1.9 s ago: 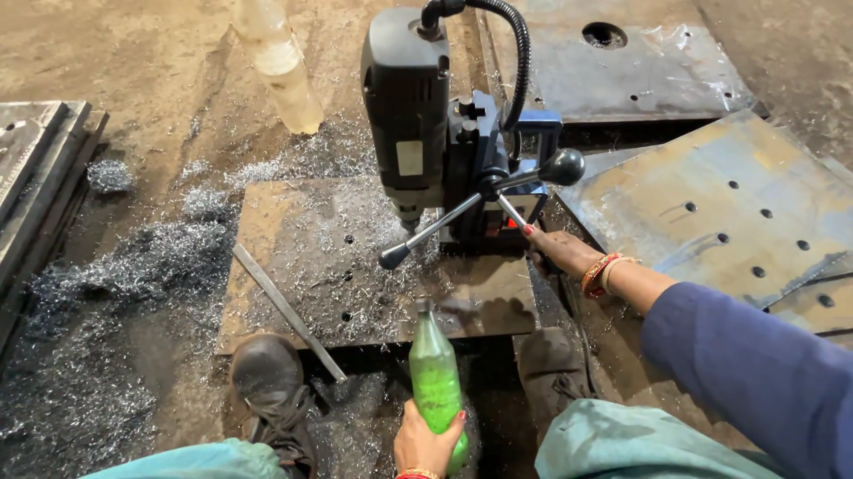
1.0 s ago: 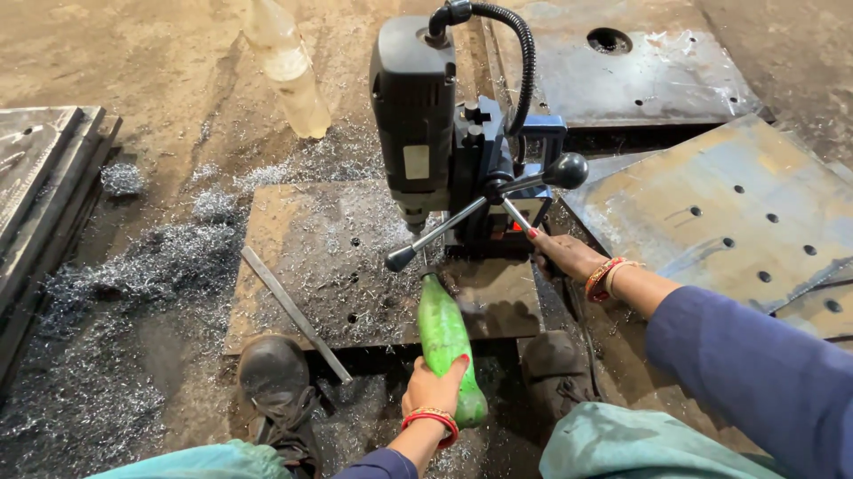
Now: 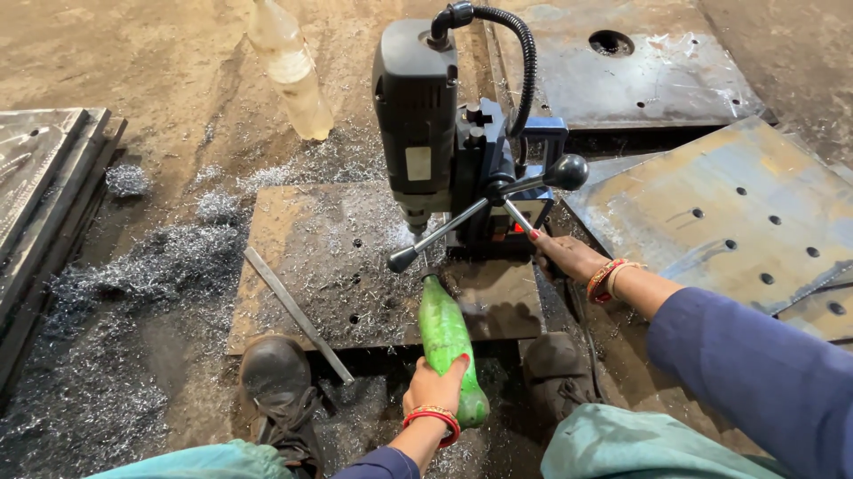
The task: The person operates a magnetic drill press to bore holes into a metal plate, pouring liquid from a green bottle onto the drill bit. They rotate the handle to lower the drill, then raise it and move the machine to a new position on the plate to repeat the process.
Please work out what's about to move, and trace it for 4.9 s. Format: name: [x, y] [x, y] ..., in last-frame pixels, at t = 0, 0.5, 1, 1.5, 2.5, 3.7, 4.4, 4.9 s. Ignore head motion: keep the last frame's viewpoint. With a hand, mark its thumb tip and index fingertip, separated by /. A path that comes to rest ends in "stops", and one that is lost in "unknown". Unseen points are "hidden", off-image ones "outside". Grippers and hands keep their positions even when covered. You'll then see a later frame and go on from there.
green plastic bottle: [448, 346] [447, 347] [449, 357] [457, 388] stops
left hand: [464, 359]/[439, 366] [462, 359]/[438, 365] [472, 377]/[441, 380] [476, 414]/[437, 406] [429, 251]/[414, 256] [438, 254]/[427, 258] stops

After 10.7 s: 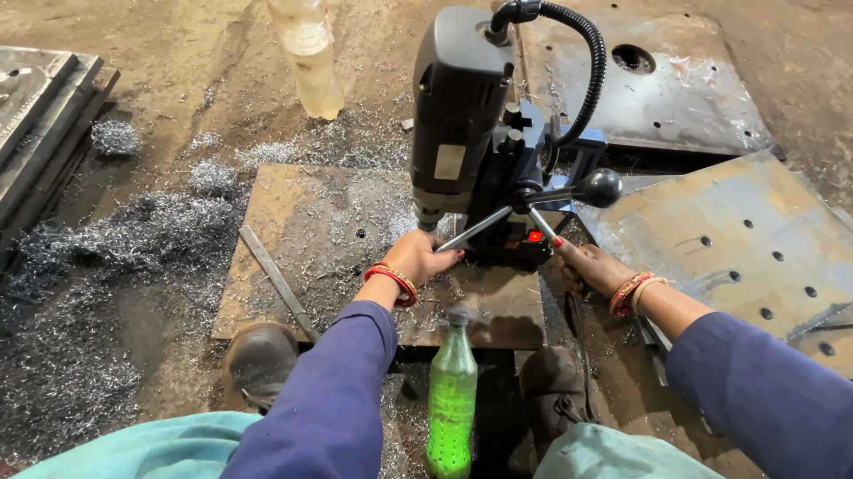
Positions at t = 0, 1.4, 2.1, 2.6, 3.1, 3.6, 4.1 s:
right hand: [558, 238]/[577, 277] [556, 237]/[579, 274] [558, 238]/[579, 273] [558, 238]/[578, 273] [559, 237]/[581, 274] [563, 241]/[585, 274] [511, 215]/[521, 193]

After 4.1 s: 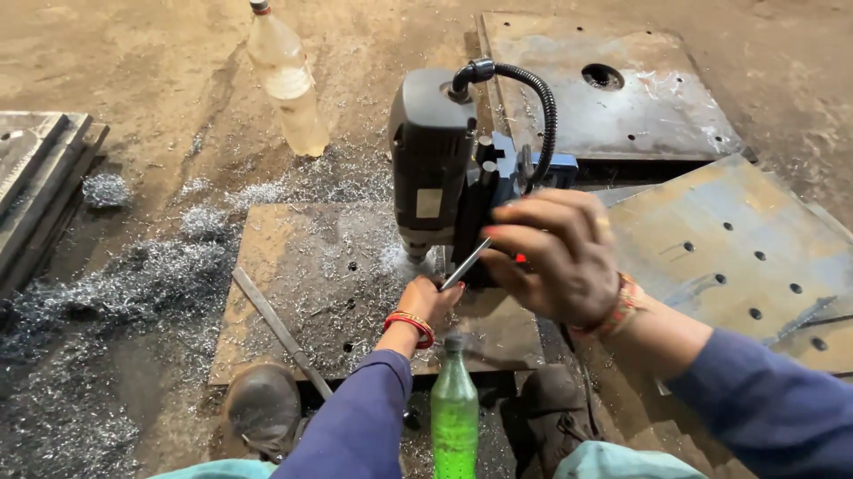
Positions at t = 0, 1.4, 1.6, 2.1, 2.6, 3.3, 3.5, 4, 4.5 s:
flat metal strip: [284, 335] [284, 335] [284, 335] [284, 335] [284, 335] [284, 335] [344, 316] [306, 315] [333, 335]
three-spoke feed handle of the magnetic drill press: [498, 224] [497, 233] [507, 232] [509, 225] [511, 227] [544, 216] [561, 219] [544, 217] [520, 211]
left hand: [461, 288]/[443, 301] [541, 339]/[538, 337] [508, 339]/[507, 325] [530, 316]/[490, 273] [529, 285]/[520, 278] [406, 391]/[379, 390] [389, 371]/[377, 379] [346, 366]/[352, 375] [348, 413]/[355, 428]
right hand: [496, 248]/[503, 227] [585, 369]/[592, 359] [589, 259]/[607, 243] [575, 257]/[597, 262] [579, 259]/[602, 263] [609, 252]/[629, 255] [623, 257]/[642, 261] [606, 254]/[624, 256] [581, 244]/[601, 248]

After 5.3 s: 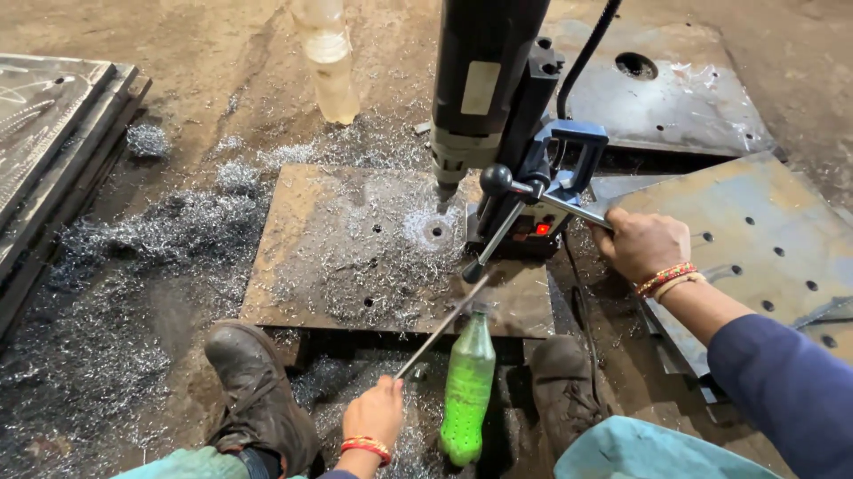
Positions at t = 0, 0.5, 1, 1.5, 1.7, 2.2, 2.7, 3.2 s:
flat metal strip: [443, 327] [391, 302] [455, 318] [409, 300] [424, 308] [432, 297] [436, 262] [426, 273]
left hand: [398, 381]/[388, 396] [372, 379]/[368, 395] [401, 369]/[391, 380] [390, 381]/[394, 400] [405, 387]/[406, 408] [415, 379]/[414, 394] [429, 325]/[427, 343] [415, 343]/[414, 360]

